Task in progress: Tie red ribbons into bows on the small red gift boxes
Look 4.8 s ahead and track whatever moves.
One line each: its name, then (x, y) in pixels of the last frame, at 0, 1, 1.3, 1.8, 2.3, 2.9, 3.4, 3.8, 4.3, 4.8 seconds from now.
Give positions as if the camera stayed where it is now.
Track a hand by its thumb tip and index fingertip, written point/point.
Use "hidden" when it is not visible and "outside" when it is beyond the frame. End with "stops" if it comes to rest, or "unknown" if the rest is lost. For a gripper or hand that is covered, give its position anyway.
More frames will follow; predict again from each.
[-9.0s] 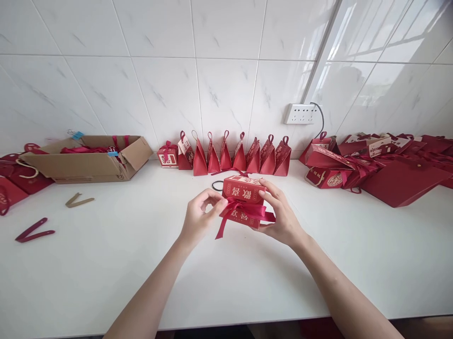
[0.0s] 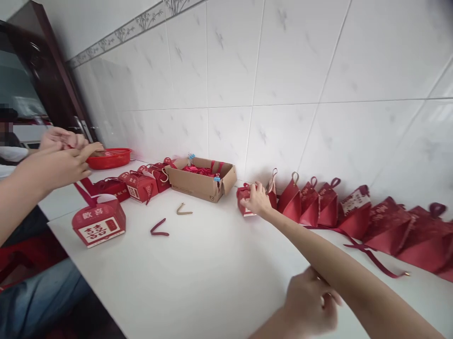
small red gift box with curved flaps and ribbon bow: (246, 201) outside outside outside outside outside outside outside outside outside
right hand: (245, 200)/(249, 190) outside outside outside outside outside outside outside outside outside

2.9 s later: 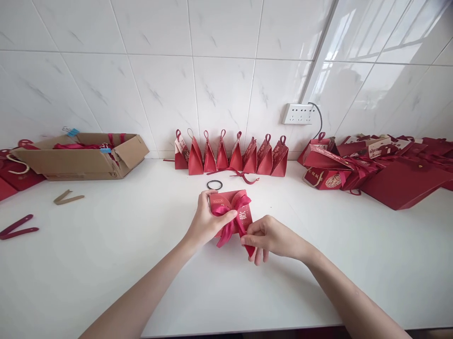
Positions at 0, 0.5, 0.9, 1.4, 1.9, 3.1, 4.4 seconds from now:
left hand: (236, 210)/(218, 194) (240, 216)/(222, 196) (225, 204)/(212, 200) (221, 202)/(214, 214) (216, 204)/(211, 215) (220, 200)/(214, 215) (210, 193)/(211, 204)
right hand: (238, 239)/(250, 253) (249, 205)/(255, 209) (249, 205)/(256, 217) (248, 207)/(255, 217) (247, 212)/(255, 219) (251, 206)/(262, 217) (241, 232)/(249, 187)

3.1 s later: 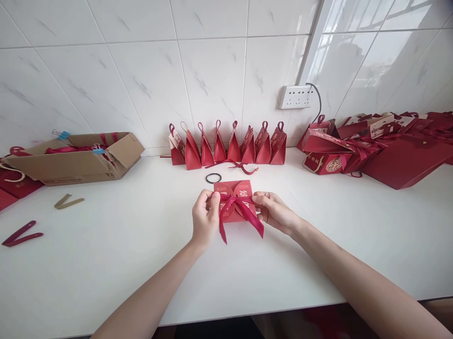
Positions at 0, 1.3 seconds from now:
left hand: (218, 193)/(213, 208) (208, 187)/(210, 198)
right hand: (249, 198)/(262, 207) (241, 223)/(247, 178)

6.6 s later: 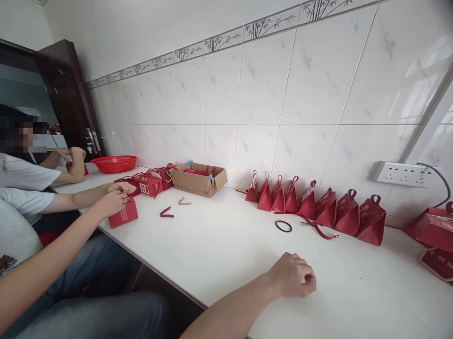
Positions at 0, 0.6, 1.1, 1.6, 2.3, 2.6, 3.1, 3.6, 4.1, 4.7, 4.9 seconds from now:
red floral gift bag with strap handle: (437, 231) (437, 231) (437, 231) (437, 231) (437, 231) (437, 231) (447, 233) outside outside (296, 251) (291, 252)
left hand: (311, 281)/(310, 285) (299, 264)/(297, 266) (304, 264)/(303, 266) (218, 223)/(214, 237) (306, 265)/(309, 268) (301, 267)/(296, 266) (297, 251)/(296, 260) (300, 251)/(293, 258) (302, 251)/(295, 260) (286, 230)/(274, 212) (286, 229)/(276, 212)

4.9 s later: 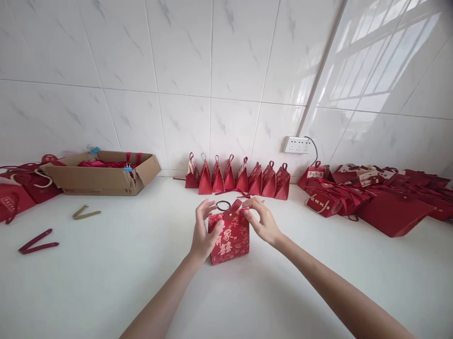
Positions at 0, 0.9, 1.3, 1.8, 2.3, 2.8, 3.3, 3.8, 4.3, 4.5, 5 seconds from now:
red floral gift bag with strap handle: (229, 235) (253, 239) (250, 239) (252, 248) (252, 252) stops
left hand: (220, 218)/(210, 202) (250, 230)/(246, 229) (247, 228)/(244, 227) (249, 232)/(239, 210) (249, 233)/(250, 229) (248, 232)/(247, 239) (247, 230)/(245, 239) (246, 236)/(248, 239) stops
right hand: (244, 209)/(241, 212) (254, 216)/(255, 219) (249, 228)/(250, 212) (270, 233)/(246, 229) (254, 225)/(255, 232) (255, 238)/(257, 232) (256, 235)/(255, 231) (254, 235)/(252, 227) (255, 237)/(260, 222) (253, 237)/(256, 222) (254, 237)/(255, 230)

